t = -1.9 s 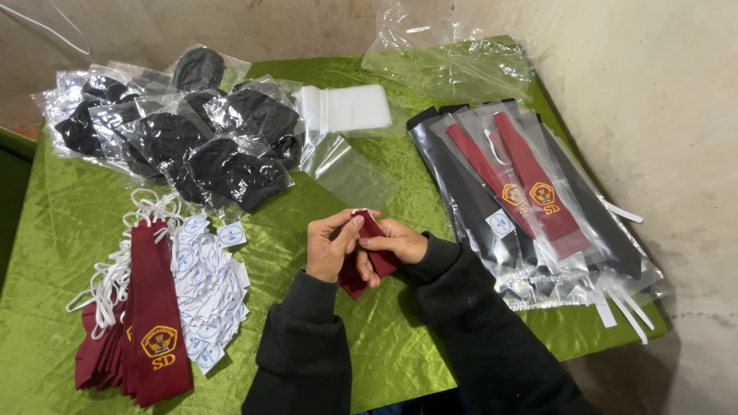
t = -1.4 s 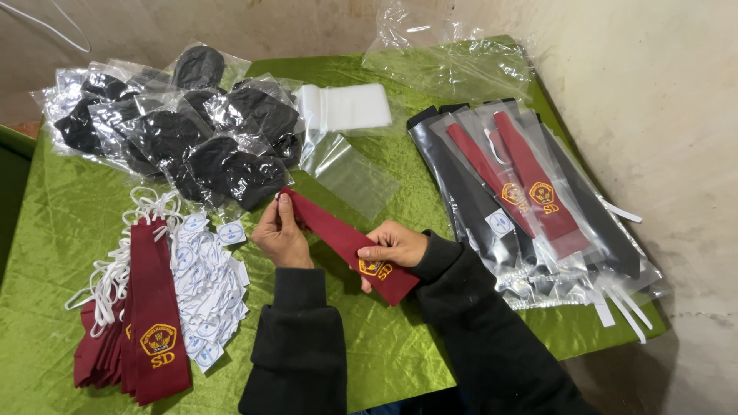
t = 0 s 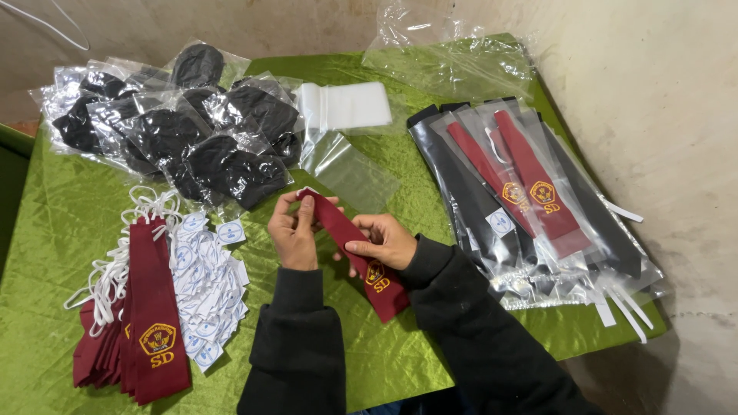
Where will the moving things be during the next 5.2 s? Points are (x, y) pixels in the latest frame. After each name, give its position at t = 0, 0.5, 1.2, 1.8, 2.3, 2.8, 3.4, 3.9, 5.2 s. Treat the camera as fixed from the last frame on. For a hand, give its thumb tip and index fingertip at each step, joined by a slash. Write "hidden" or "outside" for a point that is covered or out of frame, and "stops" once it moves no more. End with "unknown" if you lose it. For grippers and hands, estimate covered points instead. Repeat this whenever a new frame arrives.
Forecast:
maroon school tie with yellow SD emblem: (356, 250) (343, 238) (350, 267) (371, 267) (385, 260) (400, 284) (390, 287) (389, 288) (382, 281)
left hand: (308, 196)/(310, 193) (289, 196)/(286, 196) (327, 211)/(308, 186) (378, 236)/(342, 183) (397, 271)/(397, 269) (410, 308)/(410, 308) (364, 214)/(366, 203) (363, 214)/(367, 217) (356, 207)/(364, 224)
right hand: (344, 244)/(342, 244) (350, 242)/(356, 250) (362, 248)/(354, 255) (367, 202)/(364, 211) (387, 189)/(379, 194) (372, 206)/(369, 215) (363, 211)/(371, 233) (368, 204)/(370, 222) (354, 226)/(352, 224)

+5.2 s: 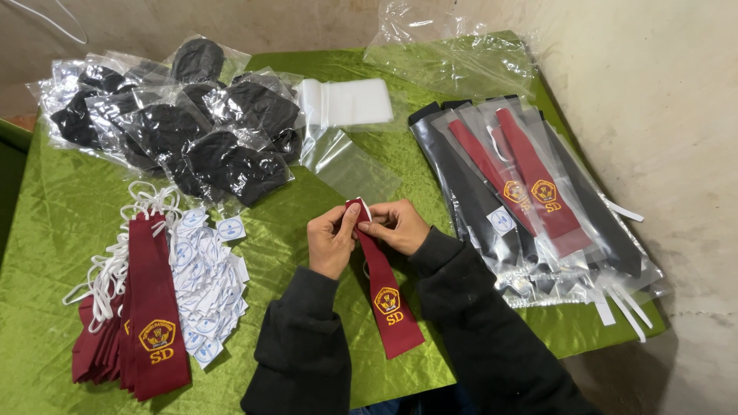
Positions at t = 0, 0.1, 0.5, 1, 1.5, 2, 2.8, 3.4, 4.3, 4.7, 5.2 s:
maroon school tie with yellow SD emblem: (382, 279) (380, 277) (400, 260) (399, 258) (400, 257) (397, 259) stops
long clear plastic sleeve: (351, 167) (351, 167) (351, 167) (351, 167) (341, 163) (338, 170) (338, 170) (335, 172) stops
left hand: (356, 205)/(364, 223) (358, 204)/(364, 216) (350, 211)/(343, 204) (361, 203)/(330, 198) (339, 197)/(332, 205) (335, 196)/(315, 190) (337, 195)/(322, 194) (343, 199)/(338, 186) stops
right hand: (354, 224)/(352, 222) (361, 223)/(370, 234) (384, 200)/(389, 219) (394, 201)/(402, 217) (396, 198)/(403, 215) (368, 222)/(383, 238) (369, 225)/(369, 239) (367, 229)/(372, 244) (377, 226)/(378, 239) (375, 221)/(377, 233) (376, 216)/(383, 232)

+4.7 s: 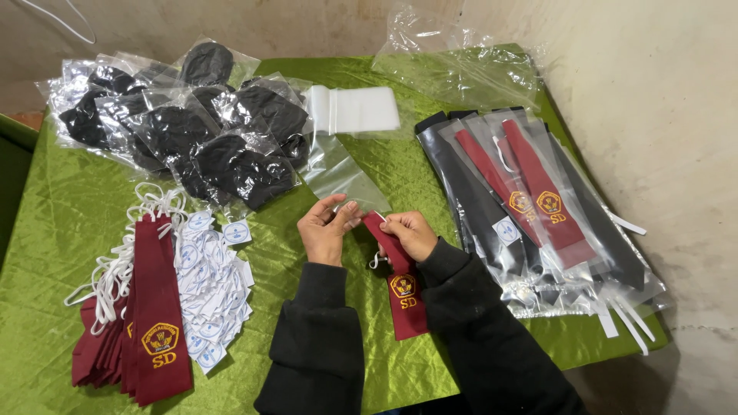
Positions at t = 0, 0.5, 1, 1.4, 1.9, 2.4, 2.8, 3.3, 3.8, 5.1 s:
maroon school tie with yellow SD emblem: (400, 270) (399, 268) (400, 267) (397, 272) (393, 269) (387, 266) (387, 266) (388, 259) (388, 261) (363, 257)
left hand: (355, 202)/(345, 197) (356, 205)/(345, 195) (364, 216)/(355, 197) (374, 217)/(368, 202) (368, 209)/(356, 189) (363, 214)/(350, 189) (373, 220)/(357, 184) (367, 217)/(346, 185) (343, 209)/(296, 202) (352, 213)/(347, 210)
right hand: (382, 227)/(384, 240) (382, 223)/(389, 239) (383, 219)/(388, 240) (371, 226)/(381, 245) (368, 234)/(369, 248) (366, 238)/(377, 241) (371, 228)/(382, 248) (370, 227)/(379, 246) (369, 230)/(378, 250) (362, 241)/(366, 255)

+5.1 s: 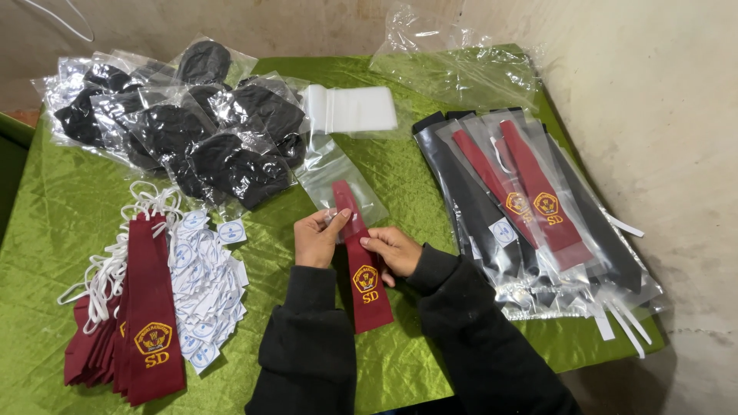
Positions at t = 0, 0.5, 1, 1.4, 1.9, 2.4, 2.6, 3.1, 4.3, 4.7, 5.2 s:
maroon school tie with yellow SD emblem: (360, 257) (365, 250) (373, 262) (375, 256) (371, 250) (371, 252) (367, 247) (373, 246) (364, 245) (369, 237) (366, 233)
left hand: (349, 213)/(344, 210) (347, 212)/(345, 208) (356, 220)/(342, 197) (359, 225)/(340, 201) (374, 222)/(361, 208) (362, 216)/(361, 229) (359, 215)/(361, 222) (369, 217)/(364, 203) (376, 230)/(360, 202) stops
right hand: (359, 241)/(363, 255) (355, 247)/(359, 266) (356, 262)/(383, 279) (362, 261)/(377, 274) (360, 239)/(383, 271) (356, 259)/(377, 277) (363, 265)/(386, 280) (363, 250)/(381, 273) (365, 242)/(377, 265) (366, 246)/(374, 266) (373, 244)/(379, 265)

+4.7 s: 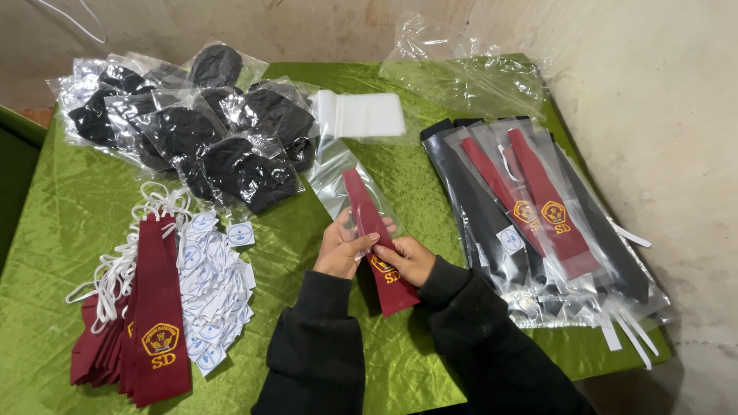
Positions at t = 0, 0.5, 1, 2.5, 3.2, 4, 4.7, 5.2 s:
long clear plastic sleeve: (349, 191) (349, 192) (352, 195) (351, 213) (354, 217) (363, 221) (372, 228) (379, 233)
left hand: (384, 234)/(370, 203) (387, 237)/(371, 206) (386, 239)/(368, 207) (394, 267)/(370, 235) (394, 275)/(367, 240) (411, 286)/(393, 249) (422, 293)/(409, 263) (422, 304)/(417, 274)
right hand: (372, 249)/(380, 270) (378, 247)/(384, 269) (382, 252)/(394, 265) (417, 277)/(419, 294) (413, 294)/(418, 305) (420, 288)/(425, 304) (420, 284)/(419, 275) (419, 282)/(427, 292)

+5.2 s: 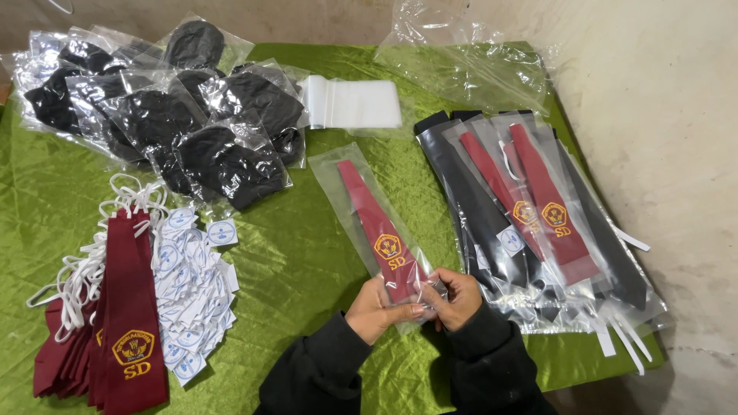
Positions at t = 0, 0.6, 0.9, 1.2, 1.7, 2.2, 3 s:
maroon school tie with yellow SD emblem: (379, 229) (378, 250) (365, 256) (367, 255) (366, 257) (367, 251) (363, 263)
long clear plastic sleeve: (376, 233) (375, 256) (363, 255) (364, 251) (364, 255) (361, 248) (369, 268)
left hand: (421, 310)/(415, 277) (388, 262)/(368, 228) (339, 226)/(338, 199) (348, 228)/(348, 202) (336, 225)/(337, 197) (340, 226)/(340, 198) (348, 243)/(352, 217)
right hand: (418, 286)/(426, 296) (411, 312)/(426, 315) (416, 329)/(419, 318) (418, 311)/(416, 311) (421, 323)/(414, 280) (421, 299)/(416, 297) (453, 329)/(441, 274)

